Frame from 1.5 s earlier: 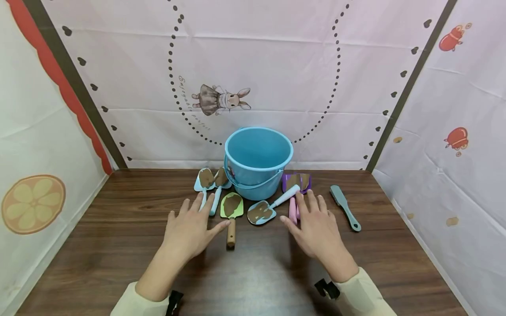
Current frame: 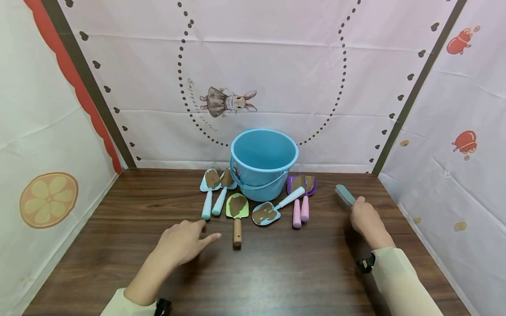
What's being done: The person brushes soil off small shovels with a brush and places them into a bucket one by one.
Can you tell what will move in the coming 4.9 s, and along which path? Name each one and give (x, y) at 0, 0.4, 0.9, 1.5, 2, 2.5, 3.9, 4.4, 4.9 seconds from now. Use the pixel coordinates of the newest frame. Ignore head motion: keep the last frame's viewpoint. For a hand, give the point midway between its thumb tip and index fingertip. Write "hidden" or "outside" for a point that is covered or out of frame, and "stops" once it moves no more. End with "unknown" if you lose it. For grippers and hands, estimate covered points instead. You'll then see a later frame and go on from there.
gray-green scrub brush: (348, 198) (334, 196) (307, 207) (300, 212) (280, 213) (254, 223) (253, 222) (276, 204) (255, 223)
light blue small shovel: (210, 190) (210, 190) (210, 189) (203, 188) (206, 193) (242, 208) (238, 206) (240, 219) (236, 217)
brown clump of soil: (212, 178) (212, 178) (212, 178) (214, 181) (220, 185) (262, 210) (258, 206) (262, 209) (262, 209)
left hand: (204, 230) (197, 210) (201, 203) (188, 194) (188, 202) (222, 219) (220, 219) (221, 227) (221, 226)
right hand: (347, 207) (331, 205) (307, 220) (300, 224) (281, 224) (257, 233) (255, 232) (274, 214) (257, 234)

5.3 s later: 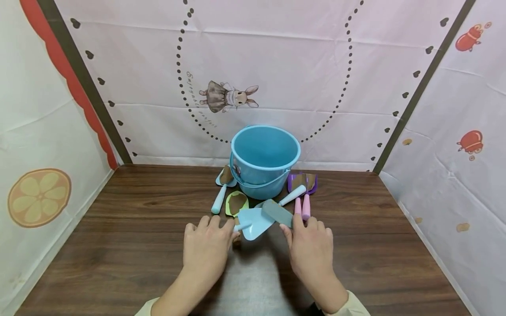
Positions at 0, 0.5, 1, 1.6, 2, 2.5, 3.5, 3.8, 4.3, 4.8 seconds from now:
gray-green scrub brush: (281, 215) (260, 224) (279, 208) (276, 209) (268, 215) (288, 201) (279, 205) (274, 208) (262, 217) (270, 210)
brown clump of soil: (264, 232) (264, 263) stops
right hand: (279, 224) (261, 236) (277, 220) (274, 222) (268, 226) (285, 214) (278, 220) (274, 224) (261, 230) (270, 223)

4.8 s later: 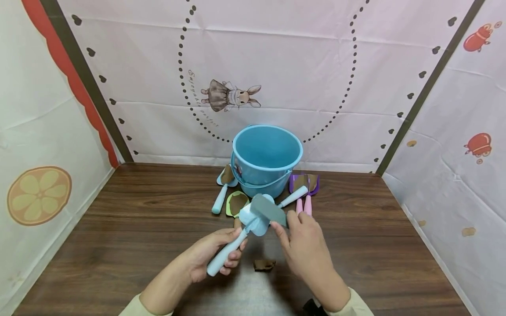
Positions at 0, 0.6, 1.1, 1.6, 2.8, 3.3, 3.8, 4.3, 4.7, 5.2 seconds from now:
gray-green scrub brush: (271, 212) (256, 226) (280, 205) (285, 203) (255, 228) (289, 199) (287, 201) (289, 199) (289, 198) (293, 197)
light blue small shovel: (247, 228) (242, 236) (247, 225) (249, 228) (239, 236) (246, 229) (245, 229) (242, 227) (238, 226) (238, 160)
left hand: (233, 236) (234, 235) (232, 233) (233, 237) (230, 238) (229, 237) (228, 237) (227, 236) (217, 236) (218, 166)
right hand: (271, 224) (258, 238) (276, 218) (280, 215) (259, 240) (287, 204) (286, 207) (288, 204) (288, 204) (291, 211)

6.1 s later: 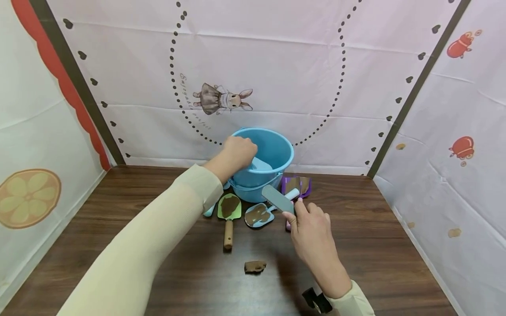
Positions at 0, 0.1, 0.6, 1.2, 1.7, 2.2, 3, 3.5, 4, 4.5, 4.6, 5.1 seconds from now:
gray-green scrub brush: (281, 201) (281, 201) (281, 201) (280, 202) (277, 203) (274, 204) stops
light blue small shovel: (259, 164) (257, 165) hidden hidden hidden (237, 160) stops
light blue small shovel: (210, 210) (210, 210) (210, 210) (210, 210) (210, 210) (210, 210) (210, 210) (210, 210) (209, 184) stops
left hand: (241, 156) (241, 157) (240, 160) (246, 161) (252, 154) (214, 201) (205, 211) (199, 196) (204, 196) (205, 194) (205, 194) (199, 190)
right hand: (280, 207) (279, 207) (279, 206) (279, 214) (277, 215) (274, 213) (272, 217) stops

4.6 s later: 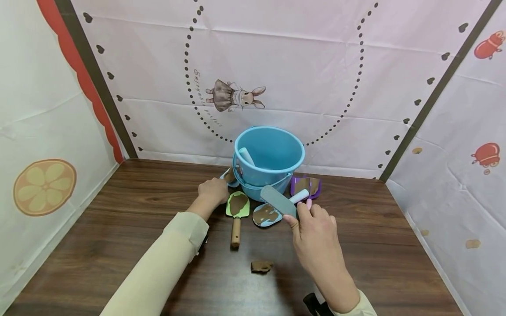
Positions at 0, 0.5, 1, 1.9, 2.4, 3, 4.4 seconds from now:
gray-green scrub brush: (281, 203) (281, 203) (281, 203) (270, 210) (255, 223) (263, 219) (265, 221)
light blue small shovel: (227, 182) (224, 182) (216, 183) (234, 221) (231, 205) (228, 224) (218, 228)
brown clump of soil: (230, 176) (228, 177) (224, 176) (249, 218) (262, 207) (265, 207) (266, 209)
left hand: (215, 191) (209, 187) (200, 189) (213, 219) (218, 217) (222, 220) (222, 226)
right hand: (281, 219) (281, 219) (281, 220) (271, 227) (257, 236) (263, 230) (265, 234)

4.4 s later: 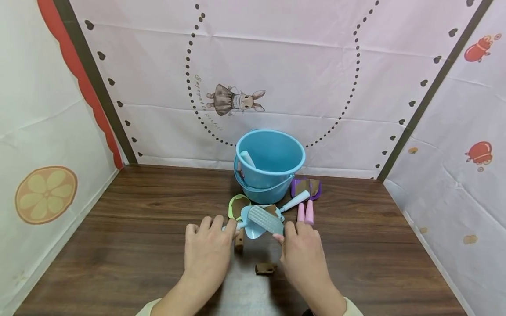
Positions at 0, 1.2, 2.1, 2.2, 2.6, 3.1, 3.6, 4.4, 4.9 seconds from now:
gray-green scrub brush: (269, 222) (266, 232) (298, 227) (284, 230) (273, 229) (268, 233) (295, 224) (296, 227) (286, 228)
light blue small shovel: (244, 223) (244, 228) (247, 234) (250, 234) (248, 230) (243, 227) (246, 226) (246, 226) (249, 233)
brown clump of soil: (270, 210) (279, 221) (292, 249) stops
left hand: (227, 228) (231, 230) (224, 238) (227, 236) (227, 232) (225, 232) (226, 230) (225, 231) (228, 239)
right hand: (270, 235) (268, 244) (292, 245) (283, 247) (274, 243) (270, 245) (291, 241) (293, 243) (286, 245)

